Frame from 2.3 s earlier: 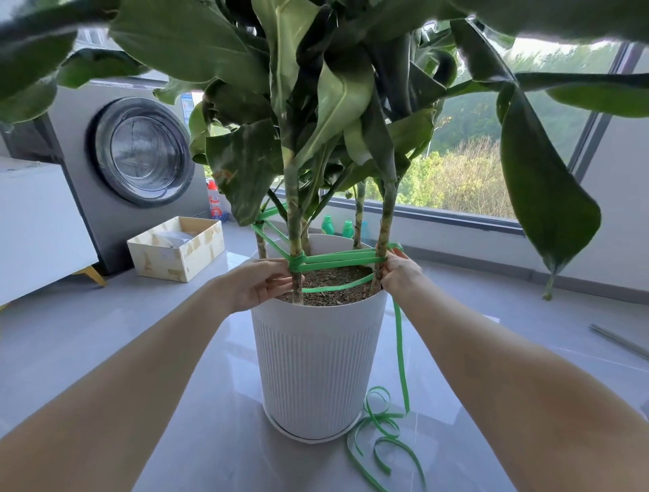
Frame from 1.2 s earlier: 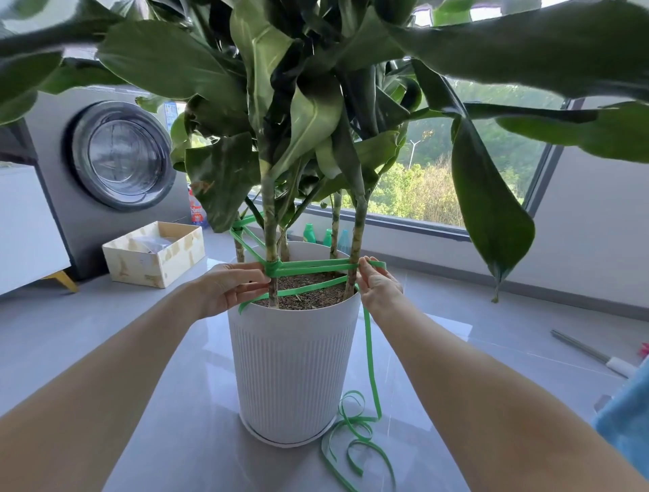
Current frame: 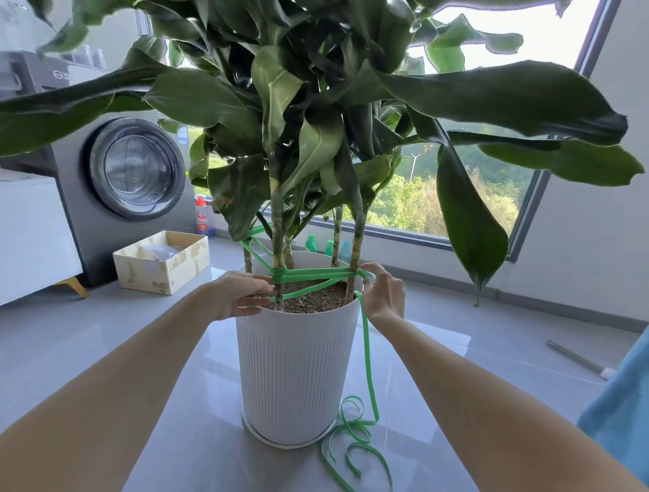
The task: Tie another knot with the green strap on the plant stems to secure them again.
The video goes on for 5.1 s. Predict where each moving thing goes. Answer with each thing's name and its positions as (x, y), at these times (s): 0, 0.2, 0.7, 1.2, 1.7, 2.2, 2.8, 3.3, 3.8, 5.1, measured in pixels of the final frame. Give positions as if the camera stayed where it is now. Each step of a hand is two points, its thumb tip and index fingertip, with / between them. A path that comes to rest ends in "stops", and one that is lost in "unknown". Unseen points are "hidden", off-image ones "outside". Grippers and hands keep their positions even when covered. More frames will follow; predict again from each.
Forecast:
left hand: (272, 293)/(276, 287) (272, 294)/(276, 288) (272, 294)/(276, 289) (268, 295)/(271, 289) (260, 292)/(270, 285) (326, 291)/(325, 298) (339, 306)/(340, 311) (303, 290)/(302, 302) (281, 281)/(273, 283) (276, 279)/(271, 278)
right hand: (372, 281)/(361, 267) (370, 283)/(365, 270) (369, 277)/(372, 276) (350, 290)/(360, 300) (347, 336)/(348, 356) (330, 353)/(320, 355) (329, 355)/(321, 358) (325, 406)/(321, 378) (329, 345)/(326, 341) (326, 273)/(323, 275)

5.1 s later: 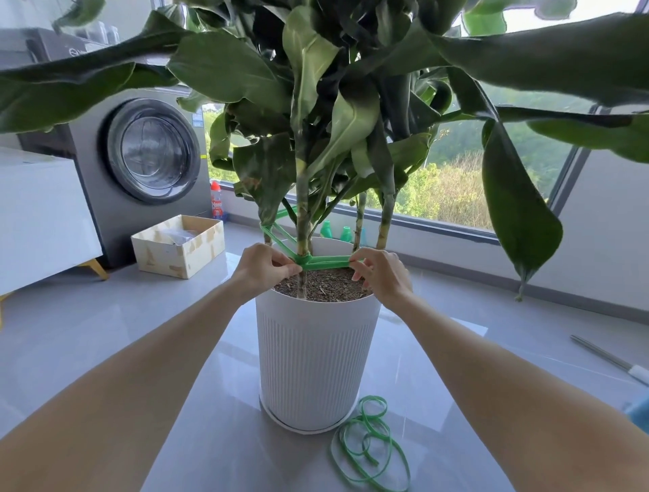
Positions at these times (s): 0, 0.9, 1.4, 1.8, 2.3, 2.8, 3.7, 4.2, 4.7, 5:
green strap: (330, 262) (315, 263) (322, 262) (327, 263) (330, 262) (327, 261) (338, 261) stops
left hand: (301, 267)/(296, 265) (294, 261)/(292, 258) (294, 263)/(284, 261) (294, 268)/(294, 261) (298, 261)/(306, 258) stops
right hand: (352, 261)/(349, 263) (317, 269)/(309, 262) (345, 253)/(337, 248) (356, 252)/(349, 249) (363, 252)/(357, 248) (346, 246)/(340, 241) (388, 264)/(380, 261) (389, 254)/(380, 253) (392, 254)/(382, 254) (393, 257)/(384, 257)

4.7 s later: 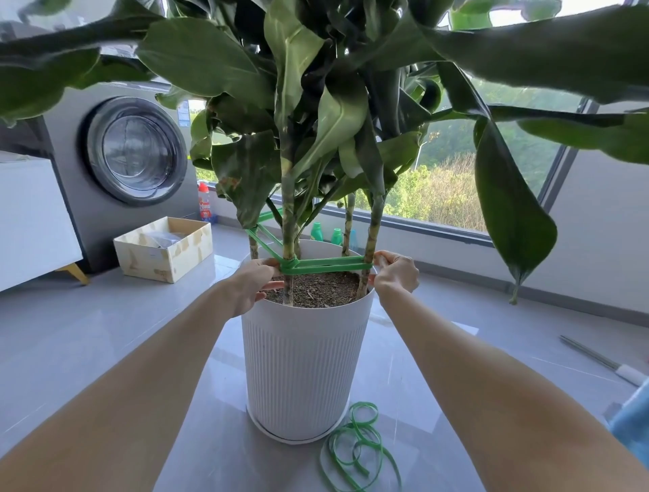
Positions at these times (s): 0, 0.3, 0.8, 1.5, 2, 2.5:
left hand: (283, 267)/(294, 264) (282, 267)/(294, 264) (282, 266)/(291, 267) (276, 263)/(280, 270) stops
right hand: (381, 256)/(371, 257) (382, 260)/(373, 260) (379, 265)/(372, 267) (375, 270)/(364, 283) (369, 264)/(374, 261) (359, 263)/(374, 265)

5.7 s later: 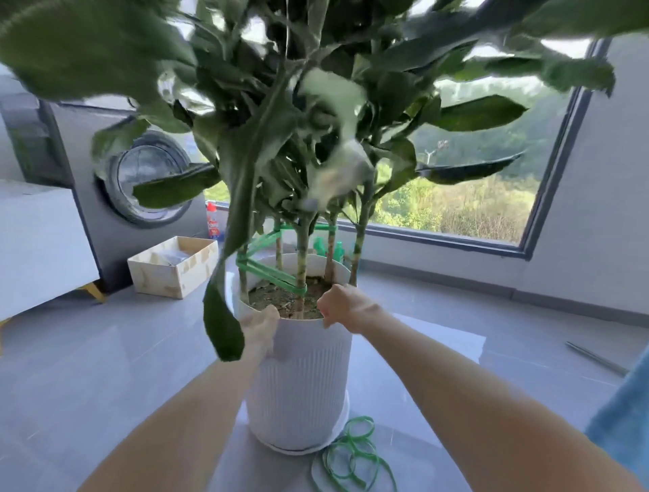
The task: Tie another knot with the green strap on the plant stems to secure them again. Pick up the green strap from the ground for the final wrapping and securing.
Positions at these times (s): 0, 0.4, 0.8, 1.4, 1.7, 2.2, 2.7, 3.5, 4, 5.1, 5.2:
green strap: (352, 454) (352, 454) (352, 454) (352, 454) (352, 454) (352, 454) (310, 478) (308, 398) (316, 331) (330, 314) (345, 310)
left hand: (274, 310)/(263, 318) (262, 313)/(251, 314) (264, 311)/(244, 324) (260, 303)/(250, 313) (257, 304)/(250, 325) (286, 416)/(281, 423) (296, 480)/(303, 482) (288, 364)/(290, 347) (307, 317)/(298, 310) (245, 290)/(263, 283) (261, 295)/(273, 292)
right hand: (328, 318)/(334, 319) (303, 325)/(311, 316) (328, 321)/(334, 317) (313, 325)/(329, 326) (324, 339)/(326, 317) (333, 438)/(334, 438) outside (339, 358)/(334, 356) (341, 308)/(344, 298) (368, 317)/(355, 328) (364, 309)/(354, 322)

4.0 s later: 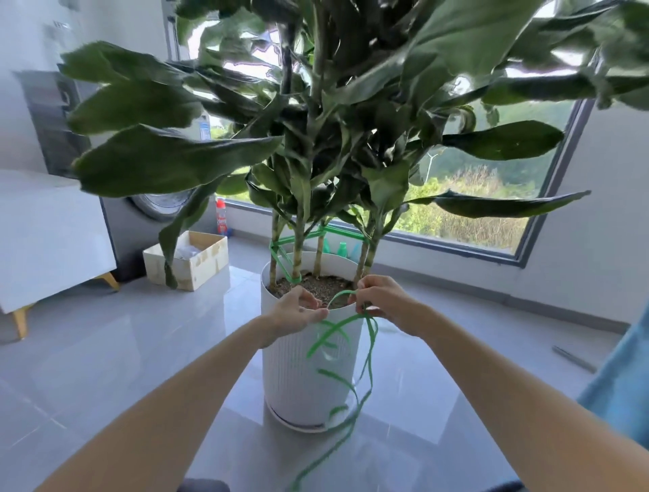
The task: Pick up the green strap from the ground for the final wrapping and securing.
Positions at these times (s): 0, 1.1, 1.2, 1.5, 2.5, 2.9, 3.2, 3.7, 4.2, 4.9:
green strap: (357, 317) (365, 308) (377, 304) (366, 339) (342, 306) (336, 305) (341, 305) (338, 313) (324, 314) (312, 314)
left hand: (327, 310)/(318, 304) (272, 284)/(289, 280) (287, 290)/(298, 287) (334, 300)/(324, 285) (295, 281)/(291, 289) (267, 288)/(272, 301) (298, 291)/(300, 304) (312, 293)/(314, 298) (274, 282)/(277, 293) (295, 292)/(294, 295)
right hand: (356, 303)/(361, 295) (378, 312)/(366, 321) (375, 306)/(365, 316) (360, 304)/(350, 314) (386, 317)/(367, 314) (389, 312)/(379, 312) (349, 325)/(353, 303) (340, 318)/(344, 283) (367, 319)/(360, 321) (318, 308)/(328, 292)

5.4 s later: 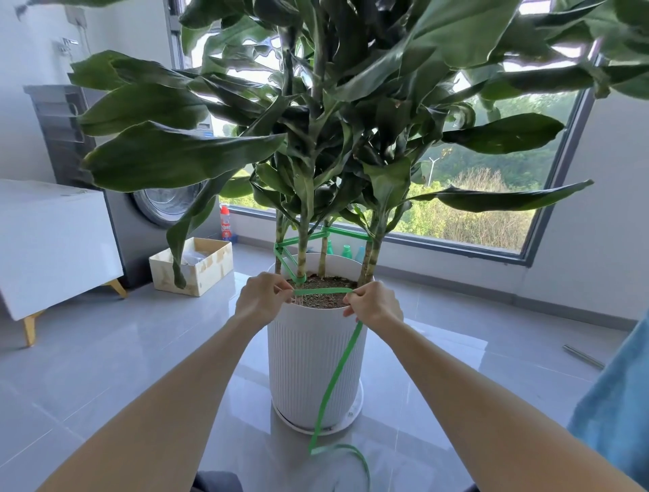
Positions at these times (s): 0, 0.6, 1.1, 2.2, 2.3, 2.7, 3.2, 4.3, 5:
green strap: (324, 291) (324, 289) (312, 278) (309, 269) (311, 271) (312, 273) stops
left hand: (290, 291)/(290, 294) (306, 288)/(303, 287) (297, 275)/(295, 273) (291, 267)/(288, 265) (291, 272)/(287, 269) (297, 276)/(296, 277) (303, 275)/(295, 271) (302, 274)/(299, 268) (308, 274)/(297, 271)
right hand: (350, 295)/(342, 307) (334, 306)/(341, 285) (325, 273)/(323, 275) (312, 265)/(314, 267) (316, 268)/(317, 268) (319, 272)/(317, 271) (322, 271)/(319, 270) (328, 266)/(325, 266) (327, 270)/(325, 269)

